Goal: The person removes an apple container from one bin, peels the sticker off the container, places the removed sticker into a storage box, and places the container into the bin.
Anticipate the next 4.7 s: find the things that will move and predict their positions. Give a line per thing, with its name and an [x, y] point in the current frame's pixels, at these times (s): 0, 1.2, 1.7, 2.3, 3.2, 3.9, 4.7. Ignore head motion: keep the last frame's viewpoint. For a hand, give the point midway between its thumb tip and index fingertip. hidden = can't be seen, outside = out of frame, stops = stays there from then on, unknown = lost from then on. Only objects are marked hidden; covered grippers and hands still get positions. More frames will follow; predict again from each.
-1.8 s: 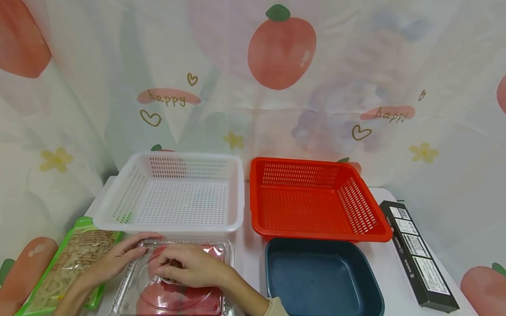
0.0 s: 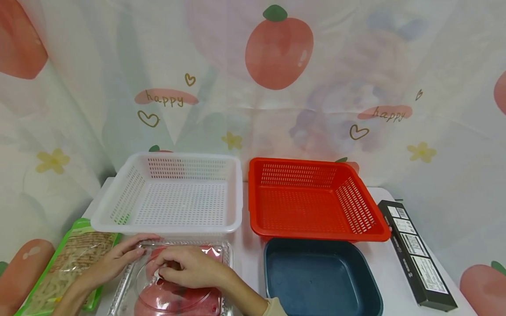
white fruit label sticker: [163, 276] [164, 276] [164, 275] [166, 274] [167, 275] [170, 277] [173, 279]

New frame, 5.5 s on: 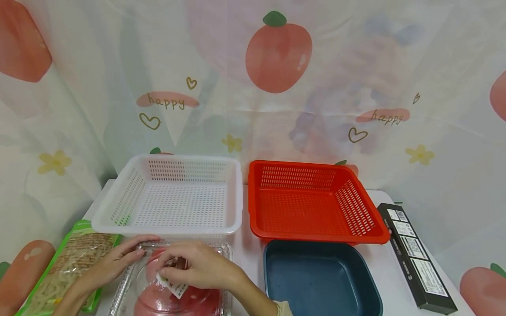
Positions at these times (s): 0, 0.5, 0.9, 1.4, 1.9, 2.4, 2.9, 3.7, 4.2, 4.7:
white fruit label sticker: [172, 281] [170, 281] [162, 279] [159, 271] [162, 259] [190, 247] [223, 247] [258, 261] [278, 263] [288, 258]
right hand: [169, 272] [170, 266] [172, 261] [176, 252] [183, 241] [213, 233] [244, 240] [278, 252] [297, 256] [307, 253]

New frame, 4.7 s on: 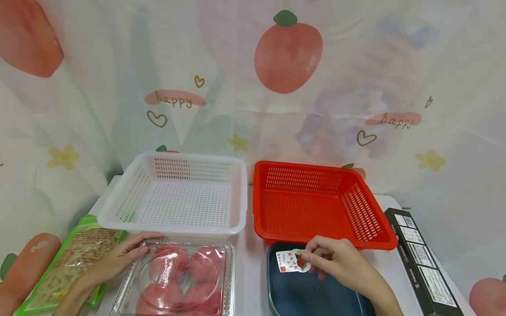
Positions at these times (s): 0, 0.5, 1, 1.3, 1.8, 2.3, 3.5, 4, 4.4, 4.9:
white fruit label sticker: [293, 261] [293, 267] [293, 273] [299, 282] [302, 285] [301, 295] [300, 291] [295, 267] [293, 260] [301, 291]
right hand: [312, 257] [311, 267] [312, 271] [317, 279] [319, 283] [318, 291] [317, 294] [313, 278] [311, 271] [319, 291]

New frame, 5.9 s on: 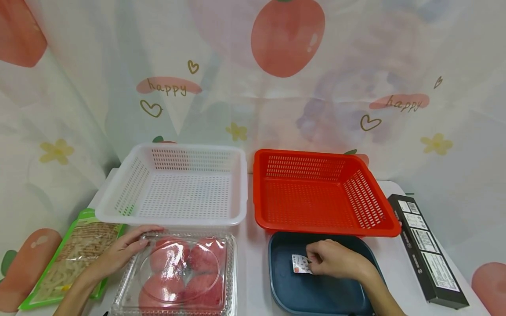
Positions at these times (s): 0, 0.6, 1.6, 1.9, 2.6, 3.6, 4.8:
white fruit label sticker: [304, 264] [304, 276] [306, 278] [307, 280] stops
right hand: [321, 265] [314, 268] [315, 274] [315, 275] [311, 284] [316, 287] [322, 291]

